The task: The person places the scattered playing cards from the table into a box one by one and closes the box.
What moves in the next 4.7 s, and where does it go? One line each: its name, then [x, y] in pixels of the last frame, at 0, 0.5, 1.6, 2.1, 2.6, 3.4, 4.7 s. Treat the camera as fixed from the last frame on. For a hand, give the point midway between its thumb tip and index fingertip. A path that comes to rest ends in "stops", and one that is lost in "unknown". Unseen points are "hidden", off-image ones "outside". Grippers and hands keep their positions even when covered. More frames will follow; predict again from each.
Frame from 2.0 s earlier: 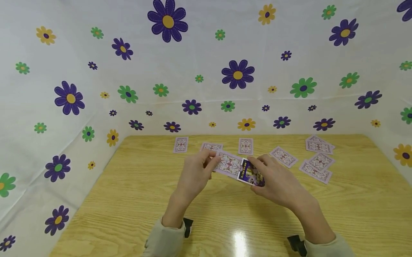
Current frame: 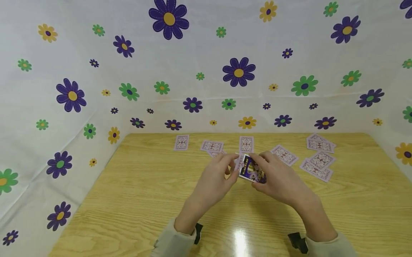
pink-backed playing card: [182, 142] [182, 142] [182, 142] [182, 142] [183, 142] [182, 155] [193, 164]
left hand: [230, 162] [233, 164] [220, 155] [183, 146] [182, 147] [177, 157] [183, 158]

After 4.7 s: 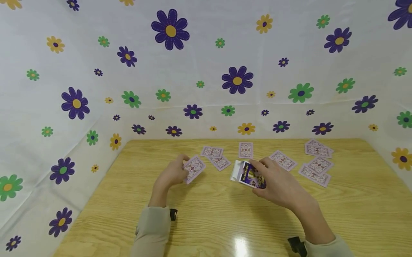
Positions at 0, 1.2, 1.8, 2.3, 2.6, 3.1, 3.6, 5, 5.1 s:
pink-backed playing card: [193, 168] [229, 168] [229, 163] [234, 168] [233, 168] [236, 167] [241, 166] [246, 166] hidden
left hand: [183, 163] [217, 156] [216, 153] [222, 158] [223, 155] [224, 157] [231, 161] [238, 168] [237, 167]

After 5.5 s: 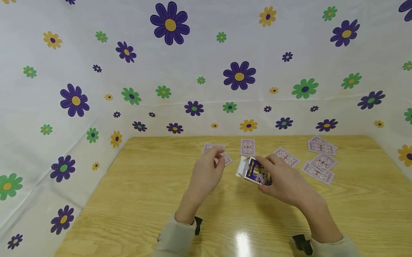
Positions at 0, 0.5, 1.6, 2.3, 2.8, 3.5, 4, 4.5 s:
pink-backed playing card: [213, 148] [213, 148] [207, 158] [200, 159] [198, 158] [232, 169] [227, 161] [230, 166]
left hand: [216, 153] [201, 145] [198, 155] [188, 157] [186, 155] [215, 165] [211, 158] [215, 160]

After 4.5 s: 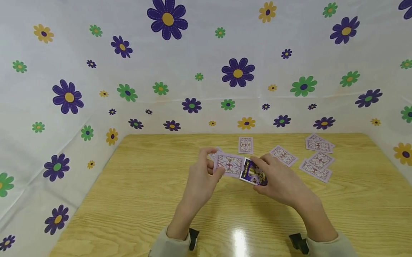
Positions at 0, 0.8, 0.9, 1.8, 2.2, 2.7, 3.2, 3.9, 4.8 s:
pink-backed playing card: [229, 165] [235, 166] [235, 166] [240, 166] [241, 167] [243, 167] hidden hidden hidden
pink-backed playing card: [219, 156] [219, 156] [219, 156] [219, 156] [219, 156] [219, 156] [219, 156] [221, 156] [213, 164]
left hand: [213, 158] [220, 157] [220, 157] [227, 165] [231, 169] [233, 170] [214, 157] [212, 151] [203, 157]

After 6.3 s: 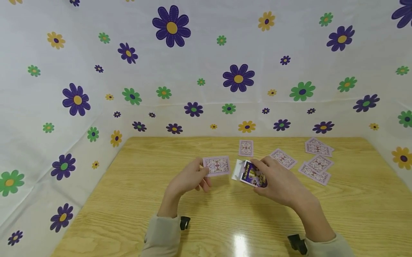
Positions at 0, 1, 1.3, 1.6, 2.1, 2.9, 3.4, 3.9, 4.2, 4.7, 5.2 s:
pink-backed playing card: [216, 166] [226, 157] [228, 160] [229, 161] [230, 163] [231, 165] [233, 166] [236, 167] [237, 167] stops
left hand: [203, 166] [210, 158] [211, 160] [212, 160] [212, 162] [214, 161] [217, 162] [220, 164] [222, 165] [222, 163] [226, 164]

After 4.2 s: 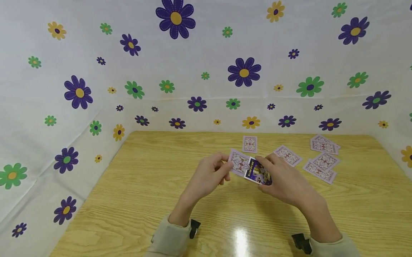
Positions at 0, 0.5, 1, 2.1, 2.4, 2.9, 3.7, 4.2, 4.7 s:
purple playing card box: [259, 172] [258, 172] [258, 172] [257, 172] [257, 172] [259, 168] [262, 156] [257, 154] [241, 154]
left hand: [226, 162] [226, 160] [230, 161] [236, 168] [236, 168] [230, 161] [237, 164] [241, 159] [229, 155]
right hand: [247, 169] [247, 169] [246, 170] [245, 170] [245, 170] [248, 167] [251, 156] [248, 154] [241, 157]

